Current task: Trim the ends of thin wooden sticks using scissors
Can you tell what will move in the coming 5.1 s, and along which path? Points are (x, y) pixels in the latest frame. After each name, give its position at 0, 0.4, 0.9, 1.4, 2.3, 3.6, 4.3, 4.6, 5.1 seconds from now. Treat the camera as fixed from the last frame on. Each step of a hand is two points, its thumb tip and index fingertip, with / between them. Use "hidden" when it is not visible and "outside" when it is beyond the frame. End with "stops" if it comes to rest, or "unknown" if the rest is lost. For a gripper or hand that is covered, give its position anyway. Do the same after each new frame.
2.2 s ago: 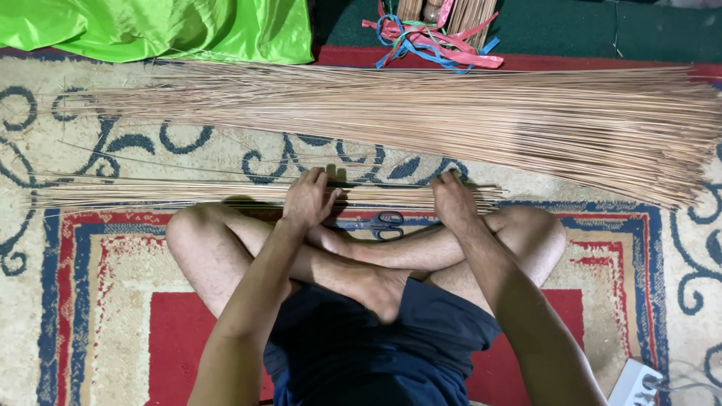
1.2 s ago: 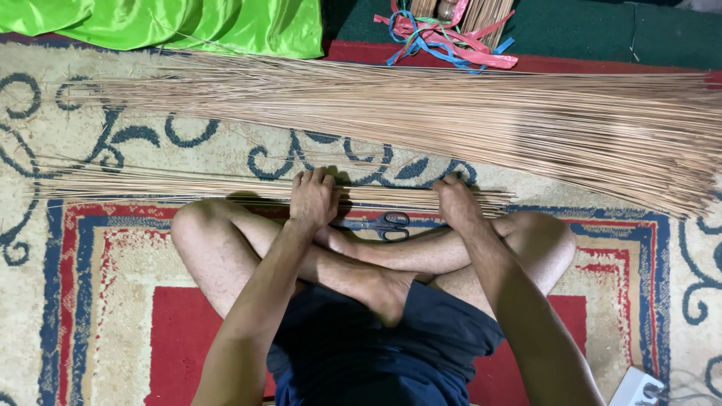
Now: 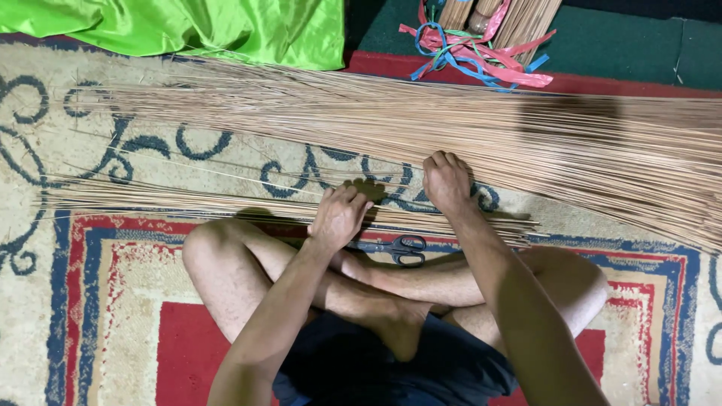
few thin wooden sticks: (299, 189) (296, 192) (313, 180) (308, 183) (300, 193) (289, 208) (260, 206) (242, 202) (229, 196)
left hand: (369, 205)/(361, 208) (371, 207)/(363, 207) (383, 197)/(373, 194) (359, 201)/(348, 186) (418, 218)/(424, 200) (396, 217)/(405, 214) (408, 225)/(418, 223) (423, 225)/(437, 222) (425, 226)/(431, 227)
right hand: (426, 174)/(431, 171) (434, 177)/(436, 173) (419, 200)/(419, 196) (448, 211)/(443, 202) (433, 207)/(431, 205) (483, 222)/(479, 216) (528, 190)/(469, 185) (522, 191)/(457, 180) (519, 198)/(446, 182)

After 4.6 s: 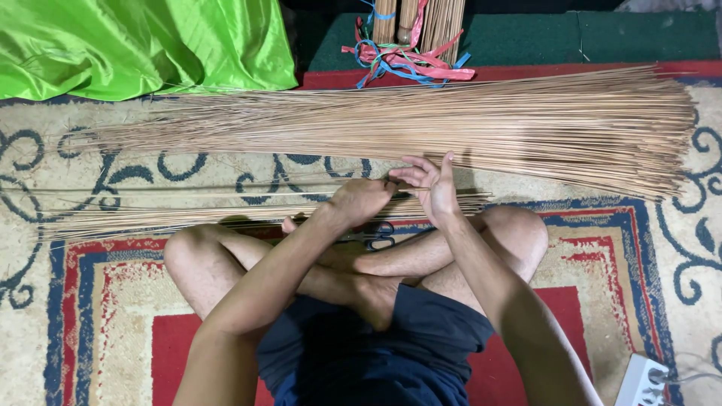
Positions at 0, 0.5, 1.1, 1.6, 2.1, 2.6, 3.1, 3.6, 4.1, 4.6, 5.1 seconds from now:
few thin wooden sticks: (214, 194) (203, 191) (195, 171) (233, 160) (298, 162) (336, 173) (391, 174) (426, 195) (462, 209) (470, 207) (477, 215)
left hand: (377, 196)/(390, 194) (381, 200)/(389, 202) (385, 195)/(388, 196) (335, 176)/(338, 179) (357, 175)/(357, 170) (373, 180)/(368, 181) (309, 164)/(297, 169) (367, 189)/(357, 190) (352, 199)/(344, 200) (337, 203)/(332, 191) (320, 190)/(325, 180)
right hand: (454, 153)/(402, 156) (450, 158)/(391, 158) (408, 202)/(395, 172) (457, 194)/(454, 185) (431, 192)/(425, 185) (399, 191)/(397, 188) (453, 189)/(452, 186) (401, 198)/(400, 196) (384, 207)/(378, 208) (385, 198)/(382, 205) (385, 204)/(380, 213)

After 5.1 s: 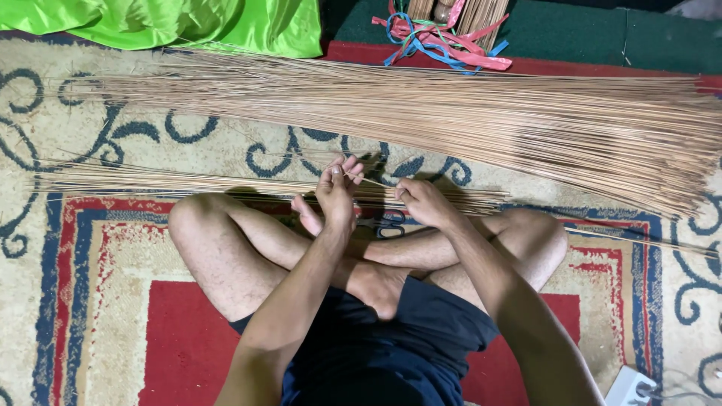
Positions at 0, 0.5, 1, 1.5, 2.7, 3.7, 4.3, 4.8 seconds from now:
black-handled scissors: (384, 222) (379, 225) (391, 225) (400, 176) (383, 156) (364, 145) (376, 175) (388, 221)
few thin wooden sticks: (496, 214) (493, 215) (490, 215) (482, 210) (447, 203) (452, 205) (437, 200) (479, 215)
left hand: (335, 169)/(341, 159) (333, 166)/(339, 157) (333, 161)/(333, 148) (339, 164)/(332, 163) (342, 166)/(339, 162) (342, 166)/(340, 164) (343, 178)/(338, 171) (330, 187)/(326, 184)
right hand: (402, 192)/(395, 200) (386, 233)/(390, 223) (407, 244)/(419, 235) (411, 192)/(407, 184) (378, 165)/(402, 165) (362, 144)/(387, 140) (379, 175)/(382, 158) (391, 211)/(396, 209)

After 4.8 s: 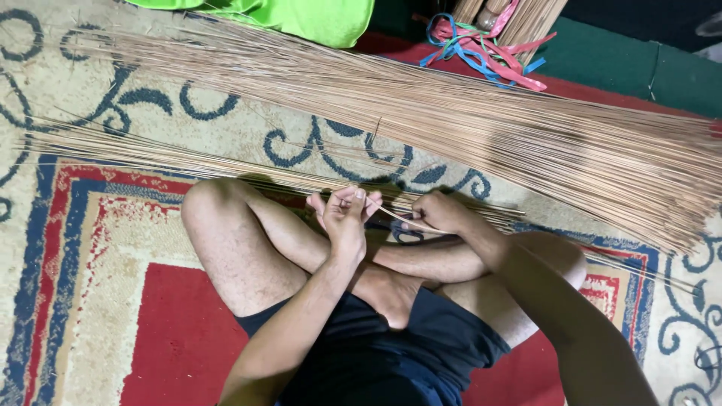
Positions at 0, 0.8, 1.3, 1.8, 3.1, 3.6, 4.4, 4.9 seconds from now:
few thin wooden sticks: (513, 242) (445, 181) (366, 160) (317, 173) hidden hidden hidden hidden
left hand: (360, 192)/(356, 189) (371, 141)/(365, 107) (316, 158)/(320, 156) (378, 193)/(382, 189) (370, 189)/(369, 176) (302, 153)/(303, 150) (290, 160)/(295, 145) (324, 161)/(323, 148)
right hand: (413, 222)/(419, 221) (434, 192)/(434, 193) (475, 198)/(473, 198) (440, 198)/(434, 192) (427, 174)/(431, 170) (383, 174)/(386, 169) (384, 174)/(387, 172) (379, 143)/(380, 139)

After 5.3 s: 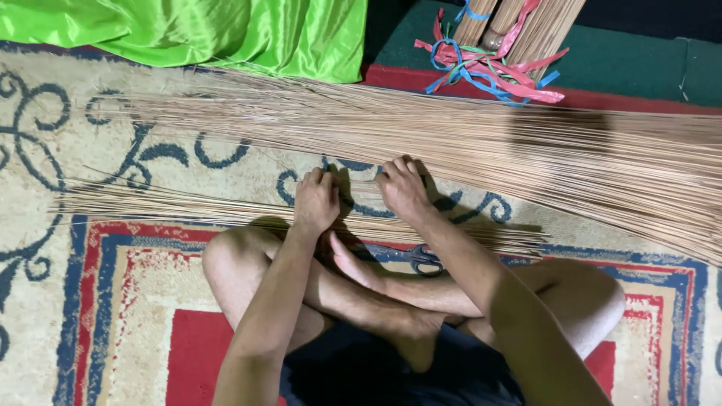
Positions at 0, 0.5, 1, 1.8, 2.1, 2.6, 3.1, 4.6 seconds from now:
left hand: (336, 191)/(333, 185) (290, 177)/(276, 153) (277, 174)/(276, 166) (348, 198)/(345, 177) (321, 195)/(315, 180) (308, 192)/(315, 175) (311, 192)/(323, 178) (333, 189)/(339, 180)
right hand: (379, 183)/(382, 184) (394, 202)/(392, 183) (386, 196)/(387, 191) (418, 209)/(424, 189) (410, 203)/(413, 188) (402, 220)/(397, 208) (380, 267)/(378, 256) (416, 144)/(415, 136)

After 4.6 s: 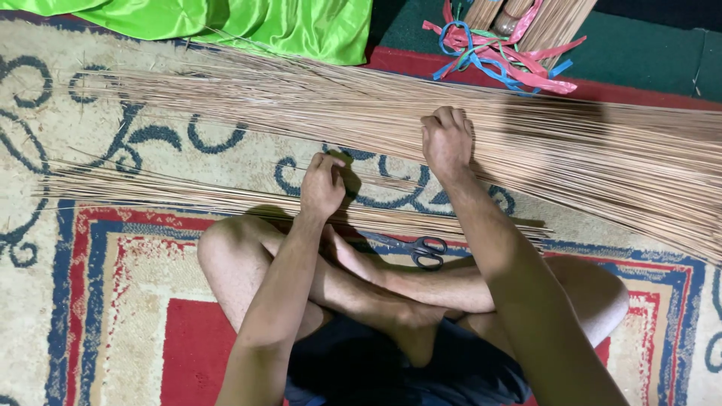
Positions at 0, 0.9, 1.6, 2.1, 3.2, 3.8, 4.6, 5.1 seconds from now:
long thin wooden stick: hidden hidden (434, 140) (393, 162) (354, 189) (349, 200) (360, 190) (361, 189)
left hand: (337, 177)/(343, 168) (337, 179)/(342, 171) (340, 179)/(346, 171) (373, 169)/(388, 152) (360, 202)/(367, 188) (435, 214)/(435, 210) (434, 202)/(445, 198) (442, 205)/(448, 201)
right hand: (424, 132)/(424, 123) (436, 137)/(437, 133) (435, 140)/(435, 135) (404, 175)/(403, 173) (473, 208)/(470, 204) (567, 229)/(561, 224) (569, 219)/(568, 208) (591, 203)/(594, 191)

